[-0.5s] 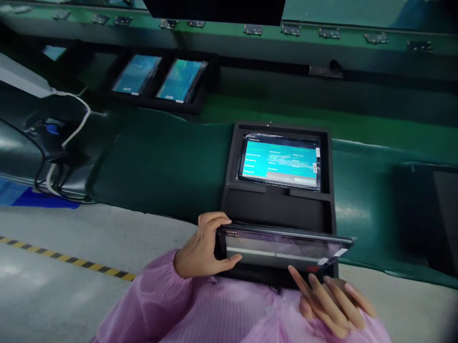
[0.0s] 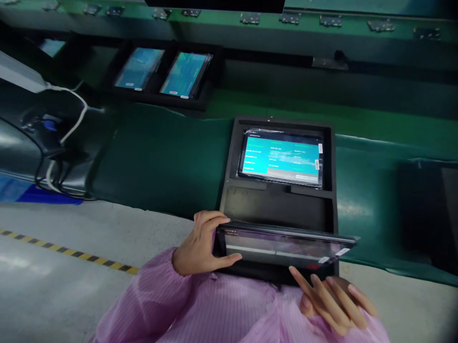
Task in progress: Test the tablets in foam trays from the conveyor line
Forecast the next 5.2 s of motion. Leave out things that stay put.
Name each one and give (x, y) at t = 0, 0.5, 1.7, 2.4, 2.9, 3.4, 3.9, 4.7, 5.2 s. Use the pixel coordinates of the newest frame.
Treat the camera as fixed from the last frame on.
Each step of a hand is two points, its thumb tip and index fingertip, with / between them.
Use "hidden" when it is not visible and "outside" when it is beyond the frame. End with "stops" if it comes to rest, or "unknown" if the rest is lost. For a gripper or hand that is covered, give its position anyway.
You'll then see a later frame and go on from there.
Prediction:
black foam tray with two tablets: (281, 195) (281, 195) (286, 199) (390, 105) outside stops
black foam tray with two tablets: (163, 74) (163, 74) (163, 74) (174, 65) (185, 72) (193, 72) (250, 179) (269, 202) (272, 198)
black tablet: (284, 247) (280, 241) (284, 233) (359, 94) (457, 96) stops
black tablet: (140, 69) (140, 69) (140, 69) (138, 49) (147, 54) (154, 54) (225, 185) (267, 232) (271, 233)
black tablet: (185, 74) (185, 74) (185, 74) (203, 66) (209, 69) (219, 71) (284, 154) (271, 160) (272, 158)
left hand: (239, 250)/(228, 219) (239, 248)/(228, 214) (244, 157)/(242, 141) (178, 104)/(171, 95) (178, 102)/(176, 98) (186, 99)/(183, 99) (237, 210)/(243, 197) (225, 216)/(218, 195) (258, 232)/(222, 195)
right hand: (307, 292)/(294, 283) (296, 274)/(288, 264) unknown

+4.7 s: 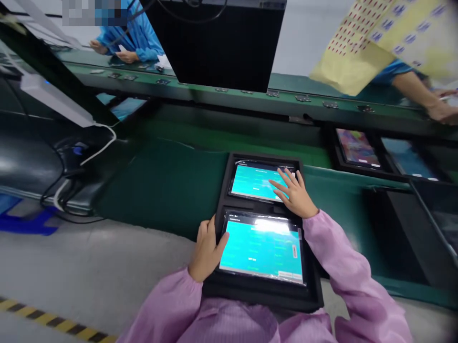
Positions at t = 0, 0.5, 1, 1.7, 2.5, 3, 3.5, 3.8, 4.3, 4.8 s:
black tablet: (262, 247) (265, 248) (262, 246) (267, 254) (271, 258) (270, 253) (269, 244) (264, 246) (258, 239) (259, 246)
left hand: (223, 232)/(218, 214) (254, 249)/(222, 211) (235, 222)/(239, 212) (231, 253)/(232, 225) (225, 261)/(228, 240) (226, 254)/(229, 236) (229, 246)/(230, 226) (229, 240)/(232, 221) (228, 229)/(231, 209) (228, 244)/(213, 213)
right hand: (277, 189)/(271, 179) (274, 204)/(266, 194) (284, 247)/(276, 229) (306, 216)/(295, 197) (262, 164)/(268, 165) (249, 174)/(265, 166) (260, 179)/(267, 160) (260, 180)/(265, 155) (281, 180)/(277, 174) (291, 199)/(284, 193)

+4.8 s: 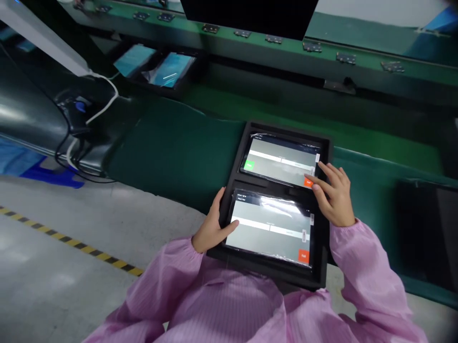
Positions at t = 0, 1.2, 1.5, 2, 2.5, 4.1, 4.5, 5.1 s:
black foam tray with two tablets: (276, 198) (276, 204) (277, 189) (338, 132) (363, 119) (400, 131) stops
black foam tray with two tablets: (154, 66) (154, 66) (154, 66) (154, 66) (154, 66) (272, 219) (267, 218) (267, 202)
black tablet: (270, 228) (267, 230) (264, 210) (312, 119) (339, 102) (371, 121) stops
black tablet: (281, 160) (282, 161) (293, 149) (374, 130) (403, 116) outside stops
black tablet: (135, 60) (135, 60) (135, 60) (135, 60) (135, 60) (236, 200) (232, 220) (257, 234)
black tablet: (171, 71) (171, 71) (171, 71) (171, 71) (171, 71) (314, 224) (310, 207) (279, 159)
left hand: (237, 221)/(223, 188) (234, 270)/(214, 217) (226, 228)/(218, 178) (286, 107)/(276, 112) (299, 81)/(293, 75) (204, 166)/(201, 163) (197, 205)/(199, 206) (215, 196)/(211, 175)
right hand: (314, 184)/(305, 176) (249, 177)/(249, 164) (320, 175)/(322, 161) (355, 152)/(343, 157) (336, 130)/(350, 124) (372, 251)/(372, 246) (354, 243)/(380, 234) (308, 161)/(316, 145)

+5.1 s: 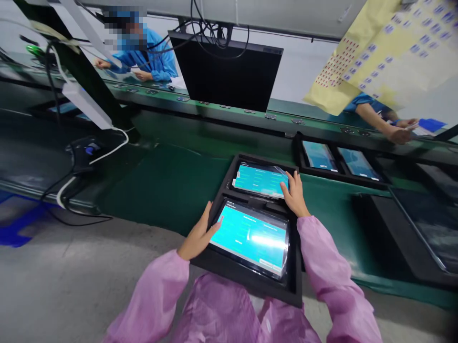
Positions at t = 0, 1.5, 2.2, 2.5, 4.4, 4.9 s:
black foam tray with two tablets: (256, 217) (264, 221) stops
black tablet: (250, 238) (264, 261) (264, 261) (264, 259) hidden hidden
black tablet: (261, 182) (263, 192) stops
left hand: (212, 218)/(207, 201) (242, 234)/(234, 222) (239, 237)/(234, 229) (236, 233)/(237, 231) unknown
right hand: (283, 183)/(286, 172) (294, 243)/(284, 231) (265, 275)/(258, 258) (262, 288)/(257, 267) unknown

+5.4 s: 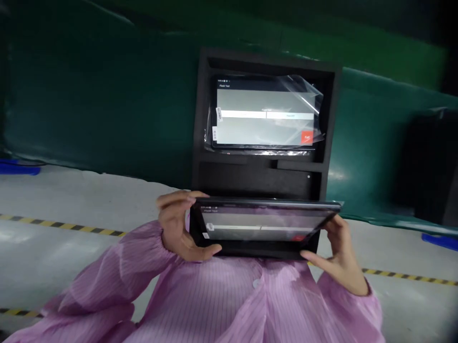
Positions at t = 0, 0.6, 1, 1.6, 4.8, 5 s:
black tablet: (263, 222) (265, 217) (255, 212) stops
black tablet: (266, 114) (266, 114) (266, 114) (265, 119) hidden (284, 121)
left hand: (209, 242)/(189, 205) (221, 237)/(215, 190) (214, 213)/(196, 155) (245, 117)/(228, 81) unknown
right hand: (303, 251)/(325, 212) (296, 230)/(323, 199) unknown

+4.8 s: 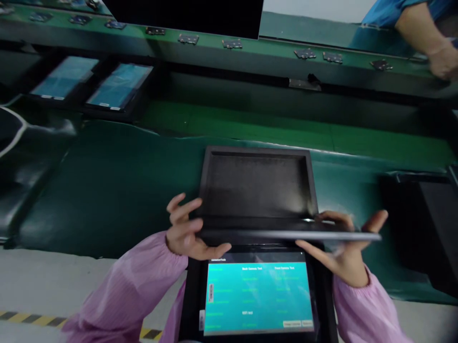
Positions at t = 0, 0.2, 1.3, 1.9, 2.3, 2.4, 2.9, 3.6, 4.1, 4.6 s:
black foam tray with two tablets: (258, 240) (258, 240) (258, 240) (261, 243) (279, 223) (303, 186) (312, 120) (333, 121) stops
black foam tray with two tablets: (93, 84) (93, 84) (93, 84) (93, 84) (93, 84) (93, 84) (93, 80) (139, 140) (244, 264) (262, 246)
black tablet: (258, 293) (258, 293) (258, 293) (257, 290) (266, 251) (276, 201) (280, 109) (302, 113) stops
black tablet: hidden (272, 199) (263, 194) (264, 197) (304, 183) (337, 168) (342, 115) (363, 121) stops

